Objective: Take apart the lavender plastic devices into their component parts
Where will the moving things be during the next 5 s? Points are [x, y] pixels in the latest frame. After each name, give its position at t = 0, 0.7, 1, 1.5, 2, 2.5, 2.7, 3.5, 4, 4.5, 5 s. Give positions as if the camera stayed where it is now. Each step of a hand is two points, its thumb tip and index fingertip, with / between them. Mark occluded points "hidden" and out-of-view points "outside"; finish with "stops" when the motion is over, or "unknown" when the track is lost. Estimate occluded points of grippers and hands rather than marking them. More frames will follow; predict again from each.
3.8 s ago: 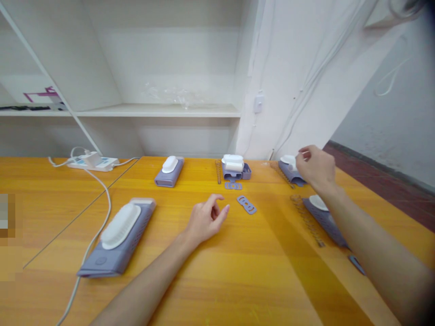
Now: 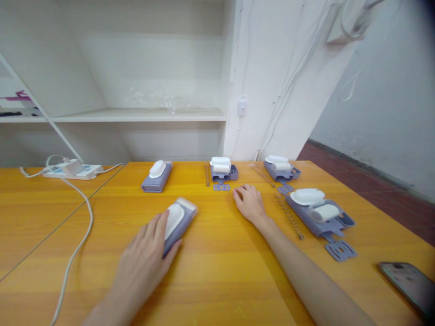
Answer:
lavender perforated device body: [171, 232] [219, 211] [218, 212] [215, 207] [199, 191] [210, 203] [212, 204] [215, 212] [213, 209] [213, 207] [208, 201]
white oval brush: [173, 219] [217, 203] [217, 203] [214, 199] [195, 185] [209, 197] [210, 199] [214, 207] [211, 205] [211, 202] [205, 196]
clear plastic cap: [188, 206] [240, 210] [240, 210] [240, 206] [243, 200] [242, 206] [242, 207] hidden hidden hidden [237, 212]
white lint roller: [187, 206] [239, 210] [240, 211] [238, 205] [220, 181] [233, 199] [235, 202] [238, 212] [241, 207] [242, 205] [241, 199]
left hand: [175, 237]/[169, 212] [219, 224]/[211, 191] [217, 225]/[210, 193] [214, 221]/[201, 188] [202, 203]/[183, 181] [210, 218]/[198, 188] [211, 219]/[199, 188] [212, 225]/[206, 192] [213, 223]/[204, 191] [213, 222]/[202, 191] [209, 215]/[195, 187]
right hand: [236, 191]/[235, 193] [231, 223]/[232, 194] [231, 226]/[233, 199] [232, 218]/[233, 191] [236, 207]/[244, 194] [230, 217]/[237, 192] [231, 218]/[236, 195] [231, 227]/[233, 200] [232, 221]/[243, 200] [234, 219]/[245, 198] [239, 208]/[245, 193]

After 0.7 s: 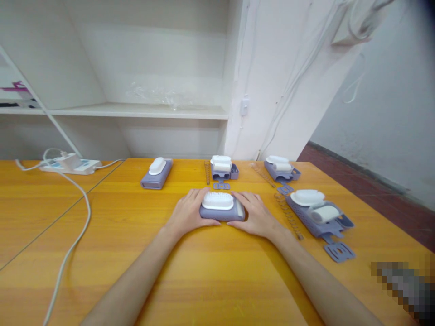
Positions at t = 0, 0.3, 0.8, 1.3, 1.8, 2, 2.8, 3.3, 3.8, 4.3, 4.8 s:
lavender perforated device body: [219, 209] [218, 210] [215, 205] [199, 189] [210, 201] [212, 202] [215, 210] [213, 208] [213, 205] [209, 199] [211, 201]
white oval brush: [217, 201] [217, 202] [214, 197] [196, 183] [209, 195] [211, 197] [214, 205] [212, 203] [211, 200] [205, 194] [208, 196]
clear plastic cap: [240, 209] [240, 209] [240, 204] [243, 199] [242, 205] [242, 206] hidden hidden hidden [237, 211] [237, 211]
white lint roller: [239, 209] [240, 209] [238, 203] [221, 179] [234, 198] [236, 201] [239, 211] [242, 205] [242, 204] [242, 197] [237, 205]
left hand: [218, 223]/[212, 189] [217, 223]/[210, 191] [214, 220]/[202, 186] [201, 201]/[183, 178] [210, 216]/[198, 186] [210, 217]/[200, 186] [212, 223]/[206, 190] [212, 221]/[204, 189] [212, 221]/[203, 188] [209, 213]/[196, 184] [211, 215]/[199, 186]
right hand: [231, 222]/[232, 193] [230, 225]/[233, 198] [232, 217]/[234, 190] [236, 205]/[244, 193] [230, 215]/[237, 191] [231, 217]/[236, 194] [230, 226]/[233, 199] [232, 220]/[243, 199] [233, 218]/[246, 197] [239, 207]/[245, 192] [231, 217]/[233, 193]

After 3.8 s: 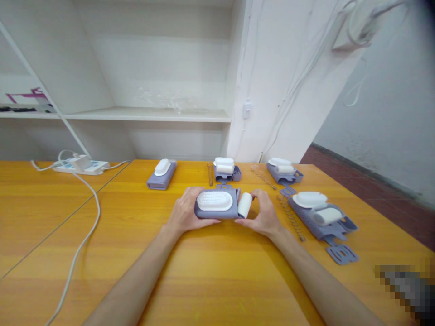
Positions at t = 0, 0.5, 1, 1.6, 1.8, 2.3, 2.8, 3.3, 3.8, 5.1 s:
white oval brush: [215, 200] [209, 194] [212, 196] [214, 199] [215, 198] [215, 198] [216, 198] [216, 197] [219, 205] [216, 212]
left hand: [216, 221]/[207, 189] [212, 213]/[200, 185] [214, 215]/[203, 186] [216, 216]/[206, 187] [216, 217]/[206, 188] [217, 217]/[207, 188] [217, 217]/[207, 187] [216, 216]/[207, 187] [217, 224]/[211, 190] [228, 222]/[220, 199]
right hand: [236, 218]/[248, 198] [241, 208]/[247, 194] [234, 218]/[235, 195] [241, 212]/[237, 189] [243, 212]/[237, 189] [241, 210]/[238, 189] [240, 211]/[240, 185] [238, 218]/[235, 188] [231, 223]/[234, 193] [224, 223]/[226, 202]

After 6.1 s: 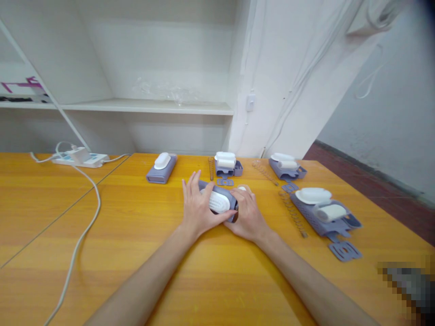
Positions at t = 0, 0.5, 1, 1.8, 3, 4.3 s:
lavender perforated device body: [216, 201] [216, 201] [217, 196] [231, 183] [236, 197] [214, 196]
white oval brush: [217, 202] [215, 199] [214, 198] [220, 210] [219, 216] [219, 216]
lavender plastic end cap: hidden hidden hidden [252, 197] [253, 196] [234, 208]
left hand: [231, 210]/[216, 186] [223, 202]/[216, 186] [224, 204]/[216, 191] [229, 215]/[226, 204] [221, 209]/[220, 193] [197, 182]/[196, 179]
right hand: [227, 214]/[229, 193] [225, 214]/[228, 193] [227, 211]/[230, 190] [232, 202]/[253, 182] unknown

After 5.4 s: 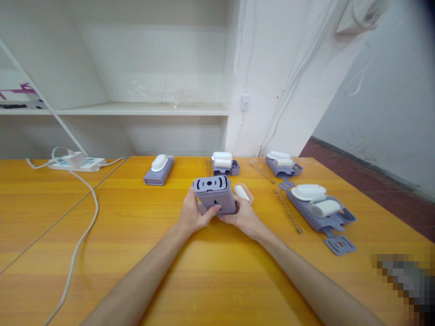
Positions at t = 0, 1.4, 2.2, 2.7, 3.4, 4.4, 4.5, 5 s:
lavender perforated device body: [215, 197] [208, 194] [207, 195] [201, 191] [176, 182] [194, 190] [192, 189] [196, 191]
lavender plastic end cap: [226, 209] [230, 209] [227, 212] [226, 210] [247, 195] [240, 197] [240, 196] [236, 196]
lavender slotted plate: [210, 184] hidden hidden hidden [269, 159] [232, 151] [222, 155] [217, 157]
metal coil spring: hidden hidden hidden hidden [255, 172] [236, 172] [231, 173] [226, 175]
left hand: [216, 204]/[204, 183] [219, 202]/[190, 177] [214, 200]/[191, 180] [206, 193]/[183, 178] [178, 176]/[160, 176] [197, 184]/[183, 175] [194, 183]/[180, 175] [197, 185]/[193, 178]
right hand: [218, 217]/[218, 201] [223, 213]/[225, 206] [221, 214]/[226, 211] [221, 214]/[222, 205] [243, 197]/[254, 185] [237, 200]/[247, 185] [237, 200]/[247, 185] [233, 201]/[243, 185]

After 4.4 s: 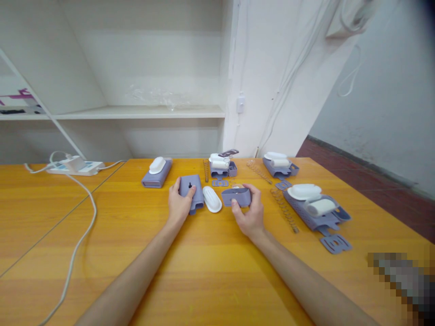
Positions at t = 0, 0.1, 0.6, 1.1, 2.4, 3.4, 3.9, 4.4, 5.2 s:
lavender perforated device body: [191, 192] [189, 191] [193, 193] [191, 192] [191, 192] [191, 192] [192, 191] [195, 187] [186, 183]
lavender plastic end cap: [237, 197] [237, 197] [233, 197] [222, 204] [225, 209] stops
lavender slotted plate: [228, 153] [218, 157] [214, 159] [217, 255] [261, 194] hidden hidden hidden hidden
metal coil spring: [232, 173] [228, 174] [223, 176] [215, 234] hidden [213, 219] stops
left hand: [194, 185]/[181, 177] [191, 184]/[178, 177] [194, 187]/[190, 180] [217, 210]/[222, 205] [215, 210]/[223, 204] [199, 195]/[202, 201] [205, 194]/[201, 189] [203, 193]/[198, 187] [183, 183]/[180, 184]
right hand: [233, 201]/[243, 186] [233, 200]/[243, 186] [230, 201]/[239, 186] [224, 210]/[220, 197] [256, 188]/[241, 191] [236, 197]/[240, 181] [232, 195]/[235, 183] [232, 195]/[234, 184] [237, 194]/[234, 184]

